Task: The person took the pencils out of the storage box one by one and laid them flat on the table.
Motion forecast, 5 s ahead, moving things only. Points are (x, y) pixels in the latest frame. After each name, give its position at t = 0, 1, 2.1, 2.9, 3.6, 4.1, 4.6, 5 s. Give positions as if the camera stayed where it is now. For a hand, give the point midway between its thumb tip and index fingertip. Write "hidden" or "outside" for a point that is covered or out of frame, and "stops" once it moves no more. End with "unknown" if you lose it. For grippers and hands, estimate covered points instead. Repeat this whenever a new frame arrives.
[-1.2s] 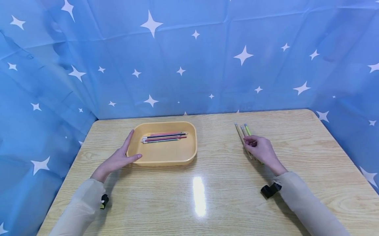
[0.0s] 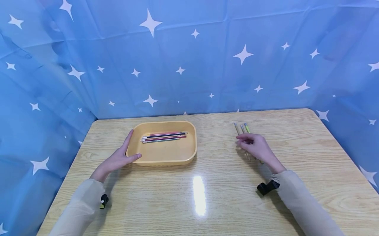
right hand: (242, 140) (203, 135) (167, 142) (166, 140) (168, 144) (165, 148) (163, 148) (166, 143)

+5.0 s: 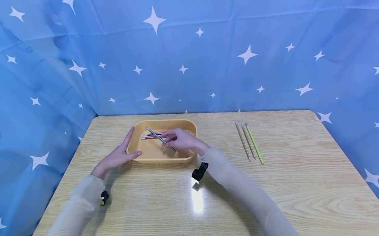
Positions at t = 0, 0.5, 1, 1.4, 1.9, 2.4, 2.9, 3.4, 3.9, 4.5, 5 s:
teal pencil: (162, 140) (173, 136) (192, 133) (206, 136) (227, 137) (246, 139) (259, 139) (261, 140) stops
right hand: (167, 142) (178, 137) (198, 135) (212, 138) (233, 139) (252, 140) (264, 141) (265, 142) (265, 142) (265, 142) (261, 135)

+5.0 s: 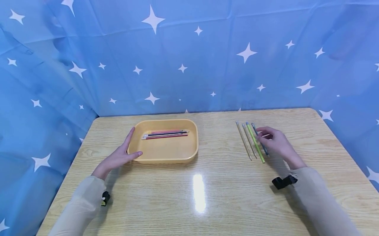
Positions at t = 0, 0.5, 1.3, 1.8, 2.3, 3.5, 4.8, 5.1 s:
dark red pencil: (165, 137) (165, 137) (165, 137) (165, 137) (165, 137) (165, 137) (164, 145) (163, 146)
right hand: (261, 134) (242, 133) (208, 130) (188, 135) (177, 137) (168, 138) (170, 143) (167, 145)

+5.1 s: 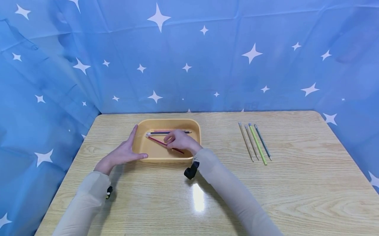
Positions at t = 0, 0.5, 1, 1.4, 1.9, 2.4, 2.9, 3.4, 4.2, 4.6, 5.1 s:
dark red pencil: (165, 145) (165, 143) (170, 140) (178, 137) (192, 135) (212, 138) (234, 141) (257, 142) (271, 144) stops
right hand: (169, 145) (168, 144) (174, 141) (181, 137) (197, 136) (217, 138) (239, 141) (263, 141) (277, 143) stops

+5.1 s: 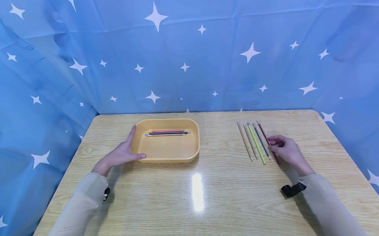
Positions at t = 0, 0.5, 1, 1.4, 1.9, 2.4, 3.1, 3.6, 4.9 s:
right hand: (273, 143) (275, 141) (270, 137) (259, 134) (238, 131) (212, 133) (181, 133) (175, 131) (169, 136)

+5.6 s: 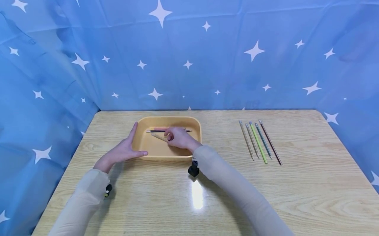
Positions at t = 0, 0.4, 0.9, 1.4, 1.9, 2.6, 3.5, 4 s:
pale wooden pencil: (167, 141) (168, 143) (167, 140) (171, 135) (179, 131) (211, 133) (220, 141) (219, 138)
right hand: (170, 141) (169, 141) (169, 139) (173, 133) (181, 129) (213, 130) (225, 138) (223, 136)

